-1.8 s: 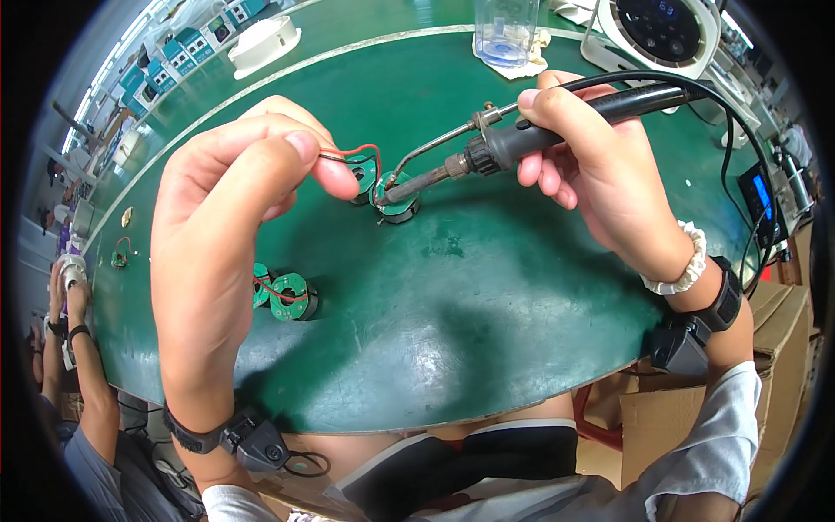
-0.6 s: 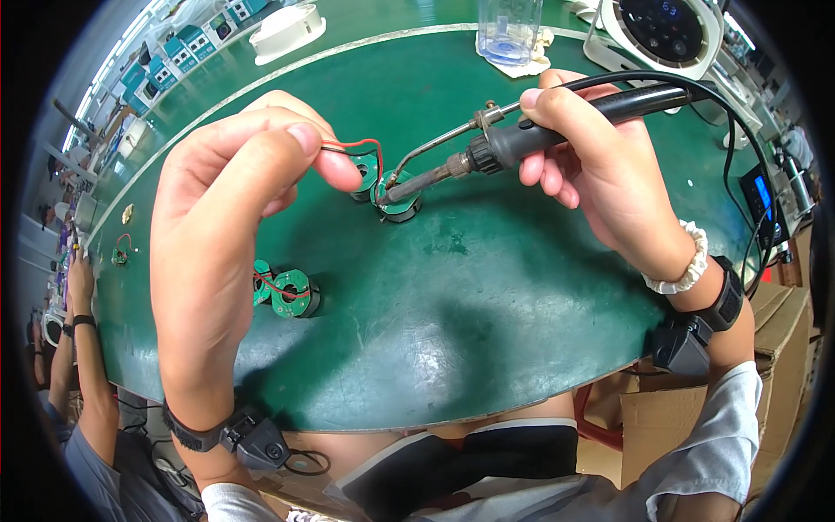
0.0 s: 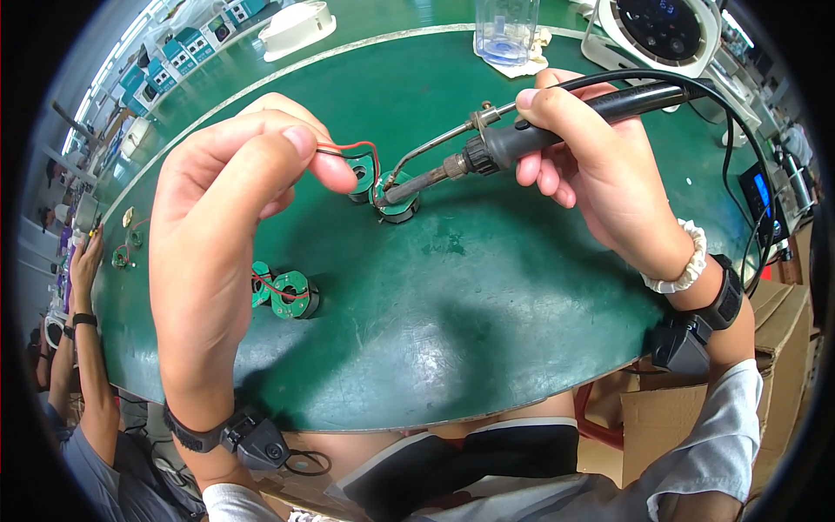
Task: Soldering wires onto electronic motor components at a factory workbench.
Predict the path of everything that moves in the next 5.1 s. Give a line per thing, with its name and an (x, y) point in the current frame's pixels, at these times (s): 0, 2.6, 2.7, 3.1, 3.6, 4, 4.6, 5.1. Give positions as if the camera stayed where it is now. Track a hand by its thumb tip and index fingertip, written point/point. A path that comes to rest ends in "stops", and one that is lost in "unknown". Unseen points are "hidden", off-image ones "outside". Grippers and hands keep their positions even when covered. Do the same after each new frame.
black soldering iron with solder feed tube: (502, 147) (500, 32) (517, 36) (570, 104) (541, 131) (541, 131) (544, 137) (542, 138)
red and black lead wire: (355, 150) hidden hidden (365, 172) (380, 180) (383, 160) (386, 155) (392, 154)
motor stator with round green circuit board: (395, 198) hidden hidden (426, 198) (420, 206) (422, 205) (427, 201) (434, 200)
right hand: (527, 87)/(537, 128) (503, 19)/(508, 12) (544, 18)/(545, 24) (595, 54)/(585, 79) (566, 74)/(566, 106) (565, 75)/(568, 110) (566, 79)/(581, 121) (569, 79)/(554, 118)

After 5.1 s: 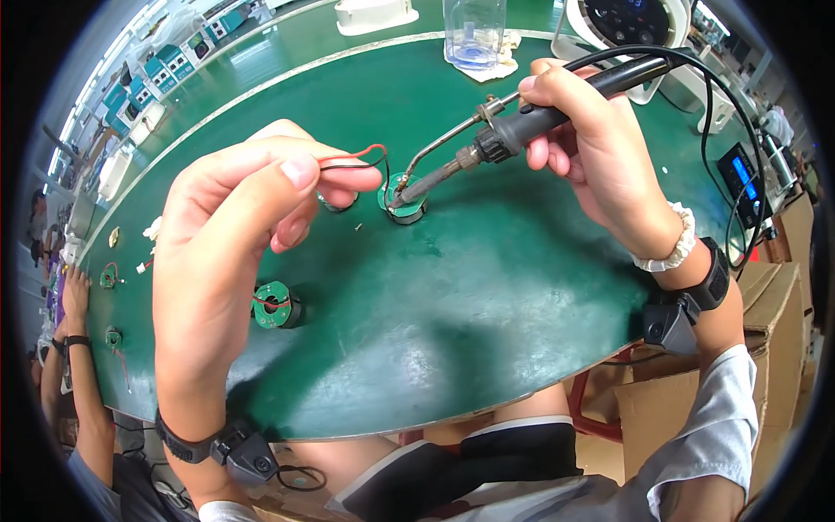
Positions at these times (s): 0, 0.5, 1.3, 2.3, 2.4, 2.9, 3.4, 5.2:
black soldering iron with solder feed tube: (511, 134) (510, 137) (525, 127) (514, 136) (513, 137) (527, 110) (558, 61) (536, 11)
red and black lead wire: (360, 157) (352, 153) (359, 168) (361, 173) (360, 174) (352, 169) outside hidden
left hand: (304, 157)/(356, 177) (302, 154)/(355, 179) (299, 161)/(343, 195) (305, 165)/(347, 197) (305, 166)/(348, 199) (289, 157)/(332, 197) outside unknown
right hand: (535, 73)/(522, 114) (534, 75)/(528, 116) (550, 62)/(561, 98) (536, 71)/(553, 112) (534, 72)/(549, 111) (559, 49)/(555, 81) (583, 27)/(575, 46) outside/(547, 4)

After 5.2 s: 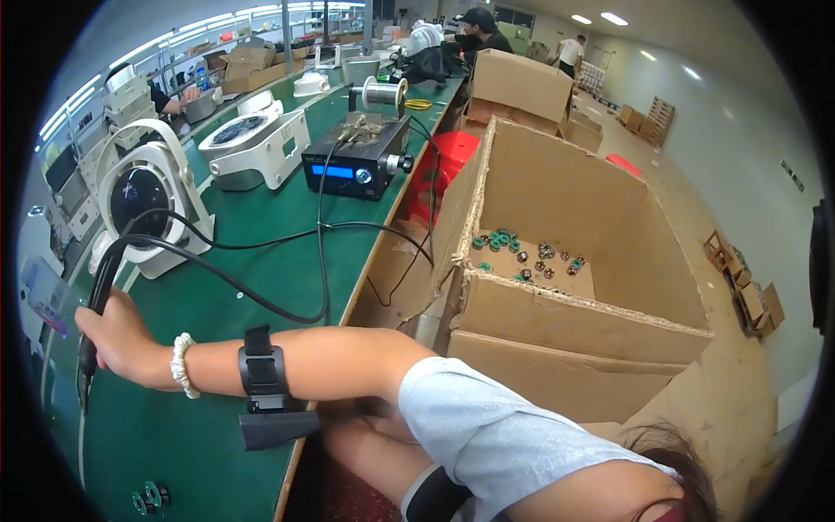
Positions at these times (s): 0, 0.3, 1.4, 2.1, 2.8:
black soldering iron with solder feed tube: (90, 342) (83, 346) (116, 351) (133, 427) (136, 432)
right hand: (85, 314)/(91, 321) (84, 303)/(93, 328) (95, 323)/(106, 338) (105, 399)/(120, 409) (107, 404)/(123, 410)

